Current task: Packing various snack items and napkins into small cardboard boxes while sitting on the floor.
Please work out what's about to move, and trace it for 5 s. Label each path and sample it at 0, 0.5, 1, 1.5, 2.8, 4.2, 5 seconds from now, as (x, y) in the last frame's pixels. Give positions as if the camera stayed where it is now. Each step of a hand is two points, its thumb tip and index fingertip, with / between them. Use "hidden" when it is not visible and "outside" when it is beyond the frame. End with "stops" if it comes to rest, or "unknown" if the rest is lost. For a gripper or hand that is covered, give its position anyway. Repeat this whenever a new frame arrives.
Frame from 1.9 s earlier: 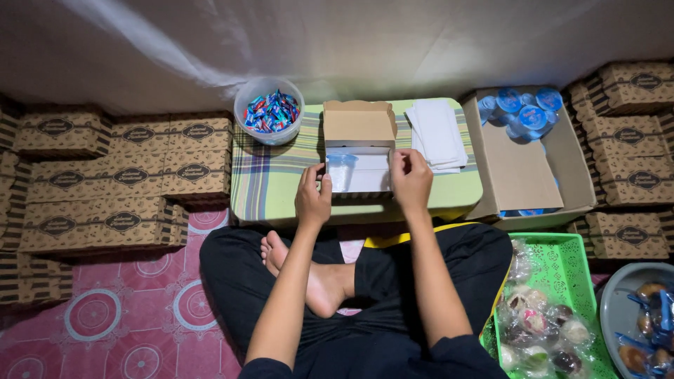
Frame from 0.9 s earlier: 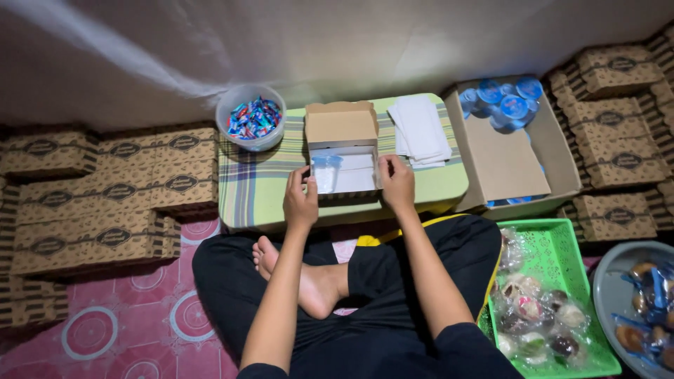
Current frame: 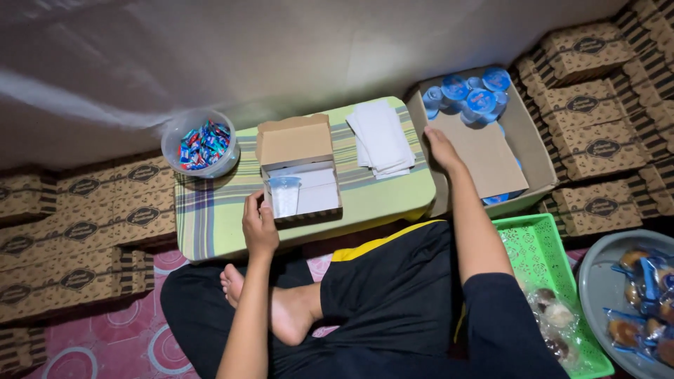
thin clear wrapped straw: hidden (434, 140) (439, 157) (448, 163) (460, 159) (298, 175) (312, 170)
right hand: (424, 126)/(428, 128) (425, 138)/(430, 135) (441, 162)/(446, 156) (445, 165)/(454, 158) (469, 155)/(470, 150) (319, 172)/(315, 177) (339, 179)/(340, 166)

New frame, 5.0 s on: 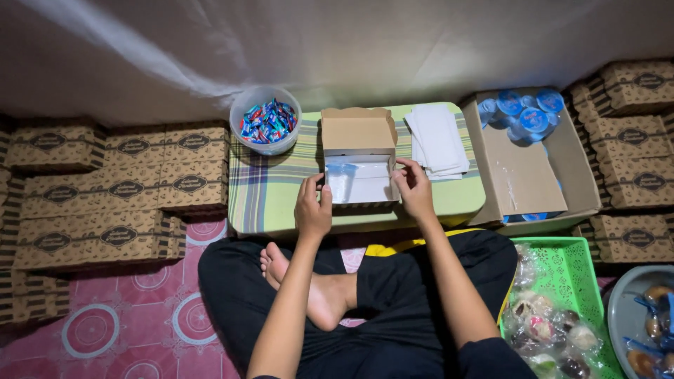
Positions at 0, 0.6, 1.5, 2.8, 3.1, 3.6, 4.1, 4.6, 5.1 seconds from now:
small blue wrapped candy: hidden hidden hidden (277, 121) (293, 143) (319, 142) (333, 152) (343, 152) (353, 155)
left hand: (326, 186)/(324, 176) (326, 187)/(324, 177) (290, 106)/(279, 108) (268, 123)/(268, 122) (285, 140)/(278, 135) (317, 146)/(318, 128) (328, 151)/(325, 142) (330, 156)/(335, 148) (334, 161)/(345, 151)

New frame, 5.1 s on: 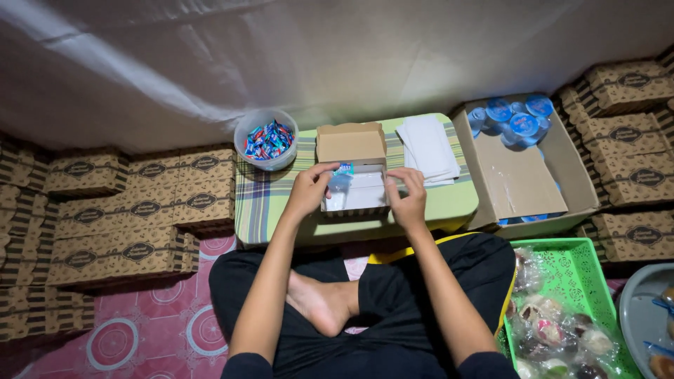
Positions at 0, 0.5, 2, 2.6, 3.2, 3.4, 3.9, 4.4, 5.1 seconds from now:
small blue wrapped candy: (344, 168) (345, 165) (329, 166) (342, 167) (331, 169) stops
left hand: (327, 175)/(338, 166) (326, 175)/(338, 162) (308, 187)/(311, 180) (309, 186)/(312, 181) (309, 187)/(312, 181) (309, 187)/(312, 181) (308, 187)/(312, 181) (309, 187)/(313, 182) (319, 191)/(319, 186)
right hand: (389, 179)/(385, 174) (366, 167)/(354, 166) (331, 157)/(331, 164) (352, 151)/(347, 164) (336, 159)/(339, 172) (336, 159)/(339, 172) (336, 156)/(340, 172) (337, 156)/(337, 168) (351, 173)/(351, 164)

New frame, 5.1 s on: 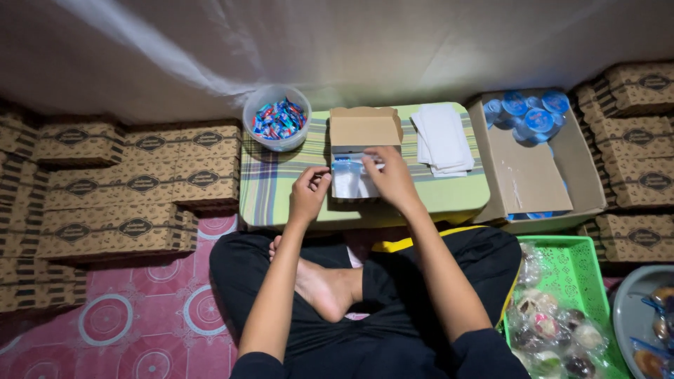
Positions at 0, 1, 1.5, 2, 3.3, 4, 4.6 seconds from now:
round cream cake in clear wrap: hidden hidden (559, 294) (593, 269) (370, 193) (366, 185) (367, 194)
left hand: (329, 177)/(329, 172) (321, 176)/(320, 169) (324, 174)/(324, 169) (325, 174)/(325, 169) (390, 221)/(379, 169) (368, 218)/(362, 175) (351, 191)/(364, 181)
right hand: (366, 160)/(366, 151) (570, 229)/(583, 223) (532, 294)/(543, 290) (579, 265)/(599, 270) (384, 174)/(375, 171) (347, 211)/(353, 164) (347, 213)/(357, 175)

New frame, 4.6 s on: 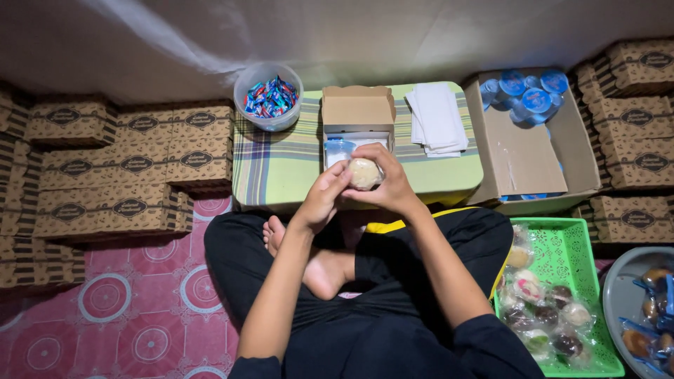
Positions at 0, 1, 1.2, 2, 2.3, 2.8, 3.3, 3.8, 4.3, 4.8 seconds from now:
round cream cake in clear wrap: (363, 174) (371, 164) (369, 169) (361, 167) (363, 166) (367, 160) (369, 156) (372, 157) (367, 164) (364, 165)
left hand: (347, 170)/(360, 160) (357, 176)/(352, 158) (367, 186)/(357, 158) (361, 183)/(350, 157) (364, 183)/(352, 157) (357, 169)/(359, 152) (356, 165)/(356, 146) (355, 170)/(361, 149) (361, 167)/(361, 164) (344, 154)/(350, 149)
right hand: (343, 193)/(352, 154) (355, 178)/(366, 143) (351, 184)/(360, 148) (370, 184)/(359, 146) (373, 181)/(363, 149) (367, 175)/(368, 141) (366, 169)/(369, 143) (368, 166)/(376, 144) (370, 166)/(376, 156) (372, 165)/(374, 158)

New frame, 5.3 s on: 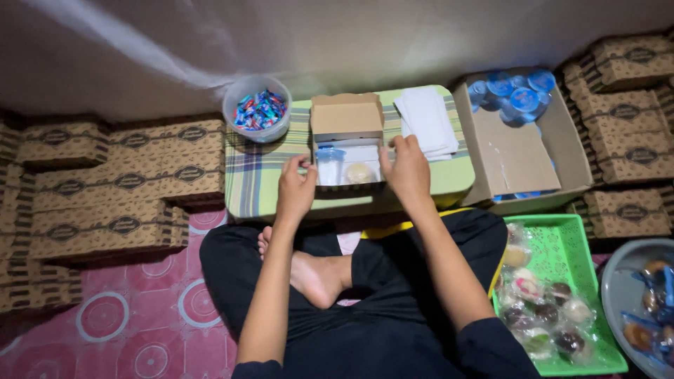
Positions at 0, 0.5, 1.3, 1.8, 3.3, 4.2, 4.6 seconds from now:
vanilla bun in blue and clear packet: (637, 334) (637, 334) (652, 342) (647, 237) (355, 170) (363, 157) (361, 154)
left hand: (313, 169)/(308, 159) (310, 173)/(309, 171) (300, 174)/(300, 179) (315, 176)/(312, 174) (325, 161)/(329, 162) (334, 153)/(333, 150) (335, 153)/(334, 151)
right hand: (383, 152)/(393, 148) (523, 200)/(519, 199) (607, 320)/(643, 331) (670, 249)/(659, 237) (387, 163)/(383, 165) (393, 154)/(390, 153) (389, 152)/(389, 147)

